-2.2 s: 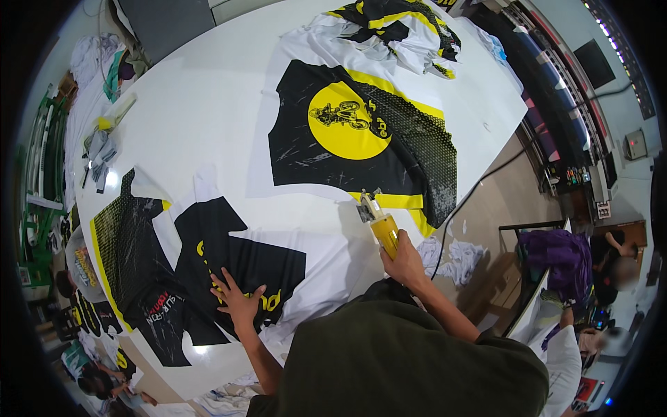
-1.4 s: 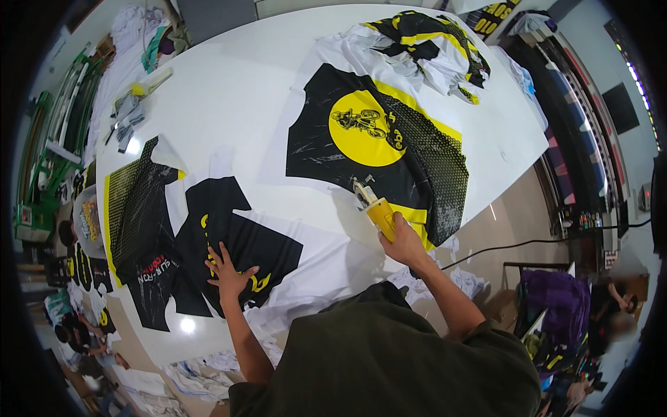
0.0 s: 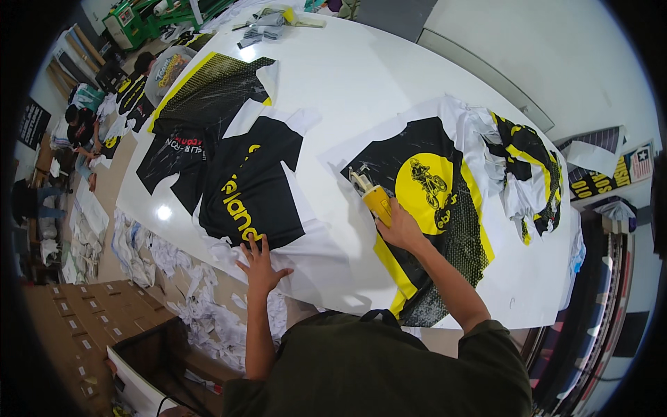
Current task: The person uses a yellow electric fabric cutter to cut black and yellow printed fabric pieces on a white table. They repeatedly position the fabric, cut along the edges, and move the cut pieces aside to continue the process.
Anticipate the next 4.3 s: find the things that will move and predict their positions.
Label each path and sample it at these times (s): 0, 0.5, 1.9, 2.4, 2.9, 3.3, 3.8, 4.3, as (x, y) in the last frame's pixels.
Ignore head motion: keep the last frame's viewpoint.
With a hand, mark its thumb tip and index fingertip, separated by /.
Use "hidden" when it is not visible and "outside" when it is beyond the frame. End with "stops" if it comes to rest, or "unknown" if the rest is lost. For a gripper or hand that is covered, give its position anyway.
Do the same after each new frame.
yellow electric fabric cutter: (375, 199) (361, 182) (462, 289) (434, 325) (409, 352) (406, 340) (412, 321) (421, 282)
black jersey panel with yellow motorbike circle: (427, 214) (427, 214) (398, 199) (376, 206) (372, 217) (366, 214) (360, 211) (354, 204)
right hand: (379, 223)/(392, 204) (368, 202)/(378, 184) (456, 301)/(462, 300) (426, 344)/(443, 335) (400, 370)/(418, 362) (395, 357)/(414, 351) (402, 338)/(419, 334) (412, 301)/(428, 297)

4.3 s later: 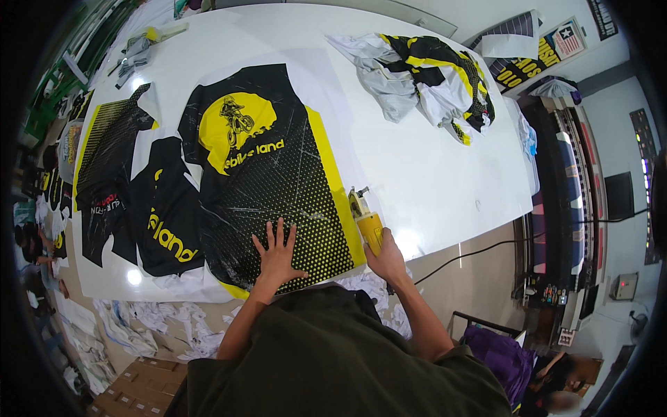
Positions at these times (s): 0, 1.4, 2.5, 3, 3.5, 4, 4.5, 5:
yellow electric fabric cutter: (368, 224) (340, 113) (352, 151) (338, 143) (328, 122) (326, 99) (342, 84) (425, 211)
black jersey panel with yellow motorbike circle: (263, 179) (260, 170) (269, 195) (262, 191) stops
left hand: (305, 279)/(291, 227) (329, 240)/(295, 205) (321, 284)/(289, 239) (322, 275)/(294, 238) (318, 270)/(300, 236) (315, 272)/(303, 239) (307, 254)/(294, 235) (309, 203)/(288, 167)
right hand: (367, 246)/(382, 235) (345, 132)/(357, 122) (366, 168)/(370, 150) (347, 163)/(357, 147) (327, 141)/(343, 131) (318, 114)/(339, 106) (336, 97)/(354, 94) (419, 227)/(430, 220)

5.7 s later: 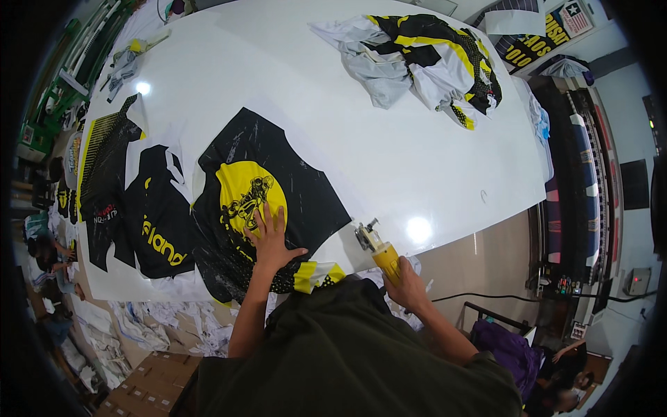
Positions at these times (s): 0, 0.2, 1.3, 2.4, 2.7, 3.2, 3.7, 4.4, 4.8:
yellow electric fabric cutter: (382, 255) (376, 243) (350, 192) (351, 189) (343, 188) (325, 175) (312, 153) (318, 145) (300, 130)
left hand: (305, 253)/(279, 208) (305, 253)/(279, 208) (306, 253)/(283, 208) (292, 266)/(268, 216) (294, 265)/(270, 216) (299, 263)/(274, 215) stops
right hand: (385, 275)/(399, 261) (380, 265)/(393, 251) (355, 215)/(370, 200) (365, 207)/(368, 185) (357, 208)/(363, 188) (331, 197)/(345, 179) (310, 176)/(330, 164) (327, 166)/(339, 148) (310, 150)/(321, 131)

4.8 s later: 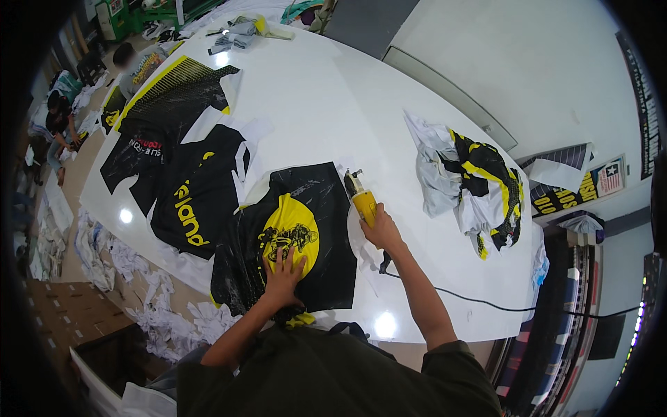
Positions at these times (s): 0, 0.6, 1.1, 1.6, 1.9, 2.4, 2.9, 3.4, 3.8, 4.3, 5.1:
yellow electric fabric cutter: (363, 201) (350, 168) (430, 210) (486, 280) (462, 294) (442, 293) (441, 299) (444, 296) (430, 281) (409, 271) (383, 291)
black jersey panel with yellow motorbike circle: (287, 243) (287, 246) (298, 226) (385, 243) (373, 219) (178, 93) stops
black sleeve panel with yellow 'ebike land' text: (196, 195) (196, 195) (196, 195) (196, 195) (196, 195) (203, 191) (331, 271) (262, 110) (255, 101) (234, 164) (261, 184)
left hand: (301, 307)/(305, 258) (303, 305)/(305, 257) (370, 225)/(358, 210) (390, 265)/(393, 245) (355, 187)/(350, 181) (202, 169)/(180, 159) (345, 273)/(363, 260) (269, 129)/(247, 119) (297, 131)/(282, 116) (292, 161)/(282, 144) (251, 294)/(245, 287)
right hand: (362, 222)/(377, 212) (350, 187)/(365, 176) (429, 222)/(437, 220) (481, 287)/(482, 289) (458, 297)/(458, 298) (442, 297)/(438, 300) (440, 305)/(436, 308) (442, 301)/(440, 303) (426, 290)/(428, 291) (406, 282)/(410, 280) (377, 306)/(385, 302)

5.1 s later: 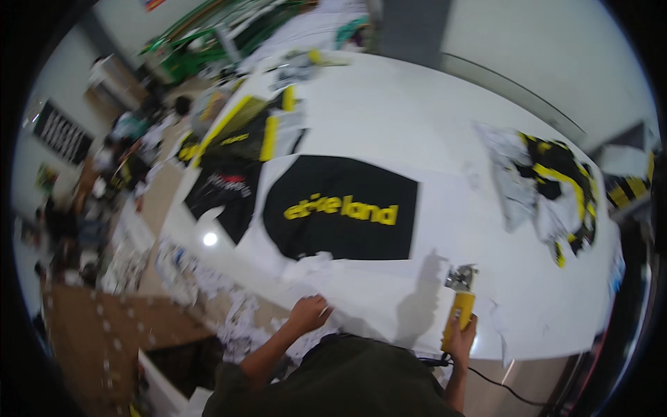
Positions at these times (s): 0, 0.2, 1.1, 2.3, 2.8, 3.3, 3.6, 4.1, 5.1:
yellow electric fabric cutter: (460, 305) (449, 305) (422, 311) (432, 233) (431, 189) (485, 255) (521, 309) (503, 322) (427, 291)
black sleeve panel with yellow 'ebike land' text: (342, 208) (338, 211) (343, 220) (343, 221) (342, 222) (345, 217) (398, 260) (404, 190) (376, 196)
left hand: (333, 310)/(328, 304) (346, 274)/(345, 257) (374, 277)/(368, 236) (375, 279)/(370, 239) (376, 280)/(369, 241) (390, 211)/(371, 183) (428, 298)/(437, 278) (417, 157)/(401, 139) (352, 268)/(360, 219)
right hand: (453, 320)/(461, 317) (444, 319)/(454, 314) (411, 331)/(429, 326) (424, 253)/(441, 248) (425, 207)/(442, 202) (481, 260)/(488, 263) (517, 313)/(517, 316) (497, 328)/(500, 328) (418, 311)/(437, 306)

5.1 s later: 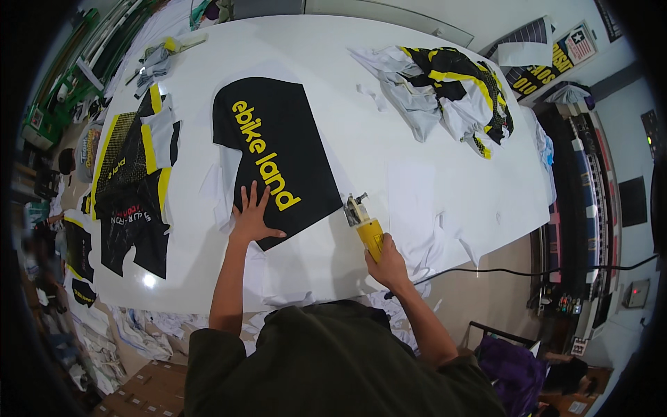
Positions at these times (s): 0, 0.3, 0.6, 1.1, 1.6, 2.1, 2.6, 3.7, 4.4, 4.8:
yellow electric fabric cutter: (367, 229) (361, 225) (359, 213) (347, 177) (336, 145) (332, 124) (357, 227) (378, 281) (347, 253) (343, 247)
black sleeve panel with yellow 'ebike land' text: (273, 158) (272, 157) (272, 156) (273, 155) (271, 156) (256, 175) (237, 211) (249, 212) (248, 225) (246, 225)
right hand: (368, 253)/(384, 239) (362, 248)/(378, 236) (359, 236)/(375, 224) (348, 201)/(364, 189) (336, 165)/(352, 154) (333, 145)/(351, 135) (363, 249)/(378, 232) (378, 304)/(395, 287) (350, 277)/(366, 261) (345, 272)/(360, 256)

